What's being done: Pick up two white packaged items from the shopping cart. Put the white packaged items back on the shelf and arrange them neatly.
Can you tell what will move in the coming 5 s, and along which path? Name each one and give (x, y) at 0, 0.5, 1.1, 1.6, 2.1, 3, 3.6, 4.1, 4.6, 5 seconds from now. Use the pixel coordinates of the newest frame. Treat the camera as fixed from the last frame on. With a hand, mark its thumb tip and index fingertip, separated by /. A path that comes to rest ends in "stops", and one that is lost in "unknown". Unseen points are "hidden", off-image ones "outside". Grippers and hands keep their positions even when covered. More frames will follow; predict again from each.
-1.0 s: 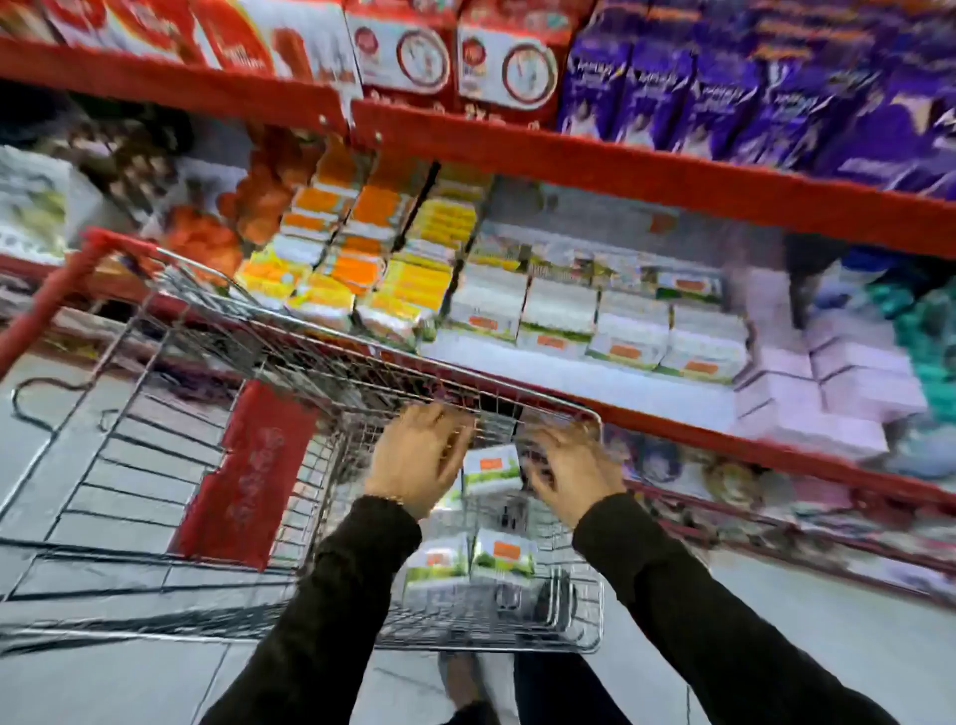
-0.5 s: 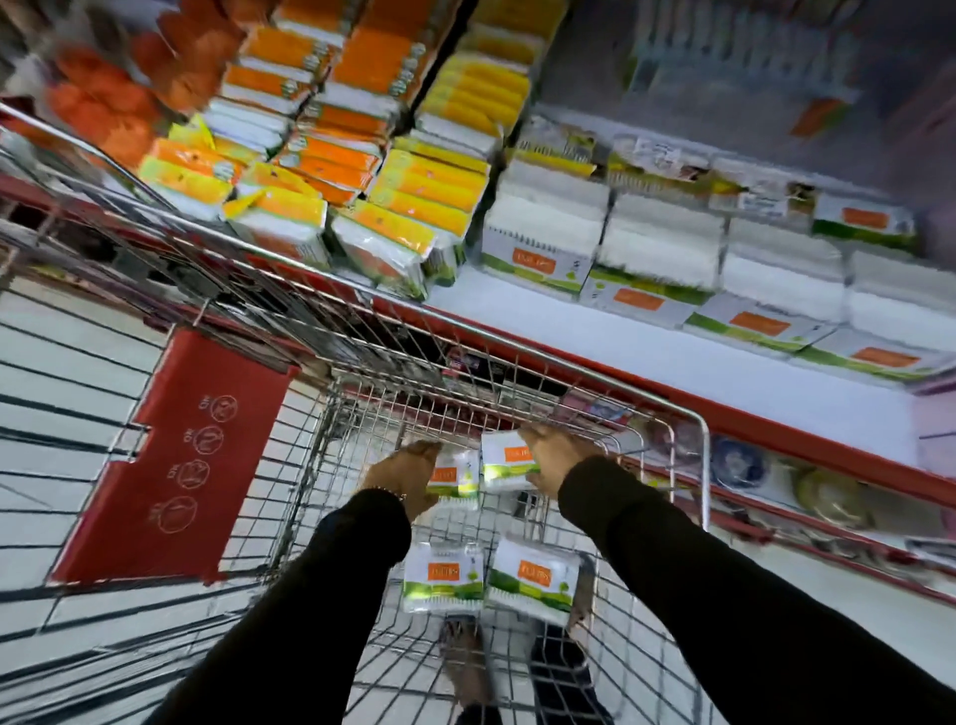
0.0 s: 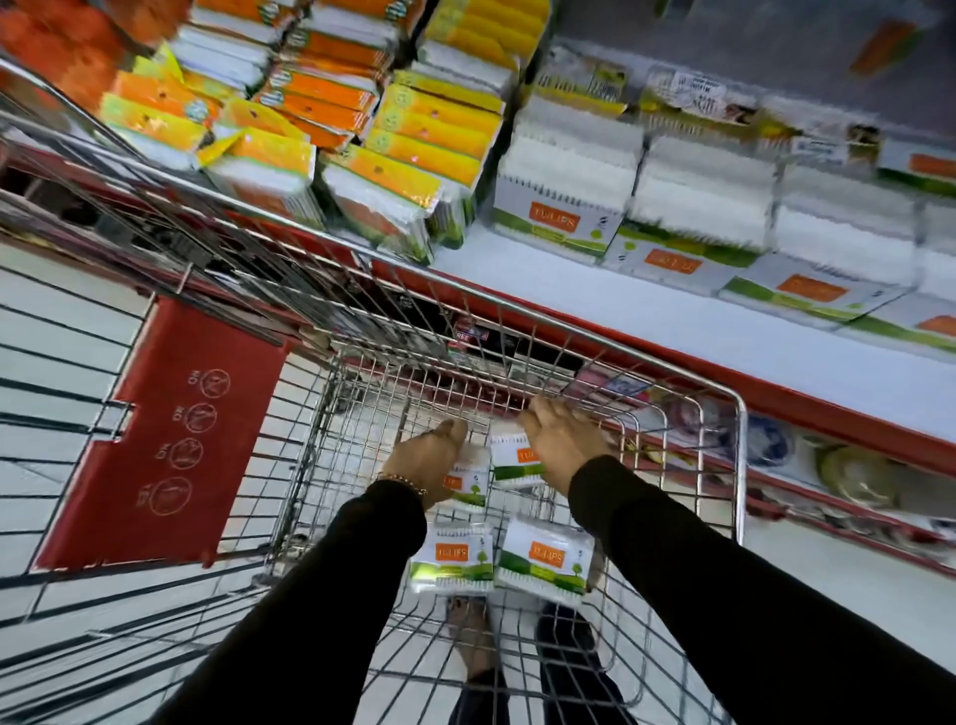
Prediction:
white cotton bud pack with orange and green label: (459, 481) (467, 458) (564, 265) (534, 249) stops
white cotton bud pack with orange and green label: (518, 457) (558, 463) (676, 288) stops
white cotton bud pack with orange and green label: (453, 556) (453, 556) (453, 556) (453, 556) (462, 554) (574, 492) outside (885, 340) (851, 303) (851, 303)
white cotton bud pack with orange and green label: (545, 559) (545, 559) (545, 559) (545, 559) (534, 555) (757, 541) outside outside outside outside
left hand: (451, 484)/(457, 430) (415, 484)/(450, 431) (487, 249)/(556, 212) (512, 367)/(581, 322) (450, 575)/(451, 502) (543, 517)/(546, 442) (924, 331)/(950, 294) (926, 361)/(862, 285) (876, 289)/(787, 333) (898, 253)/(800, 308)
right hand: (558, 449)/(526, 407) (605, 483)/(563, 428) (734, 318)/(710, 240) (635, 406)/(636, 366) (553, 561)/(557, 512) (813, 582)/(770, 485) outside outside outside/(954, 387) outside

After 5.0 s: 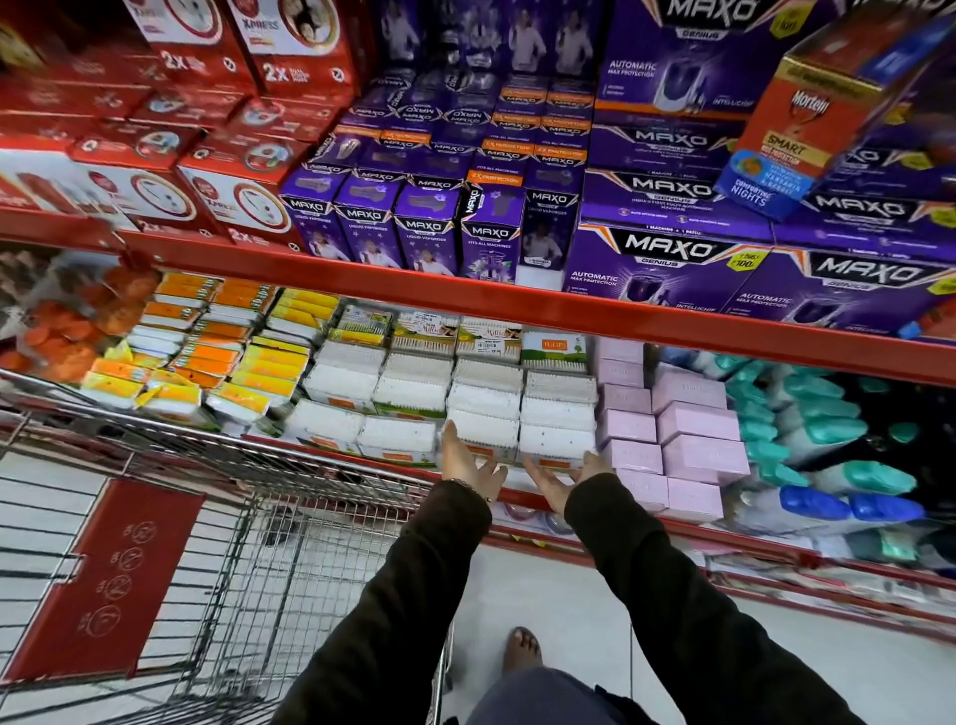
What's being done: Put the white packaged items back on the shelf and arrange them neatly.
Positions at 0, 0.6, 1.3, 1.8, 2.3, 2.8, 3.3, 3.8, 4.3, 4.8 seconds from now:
left hand: (453, 418)/(457, 439) (359, 421)/(381, 441) (369, 401)/(391, 418) (275, 417)/(302, 437) (301, 400)/(314, 400) (321, 390)/(281, 383) (398, 404)/(386, 364) (467, 396)/(446, 377) (440, 392)/(417, 351) (390, 386)/(358, 353)
right hand: (570, 422)/(551, 444) (535, 428)/(498, 458) (494, 409)/(476, 453) (450, 408)/(429, 451) (445, 406)/(422, 445) (426, 410)/(436, 408) (444, 409)/(462, 369) (512, 400)/(547, 369) (489, 400)/(534, 365) (430, 403)/(482, 367)

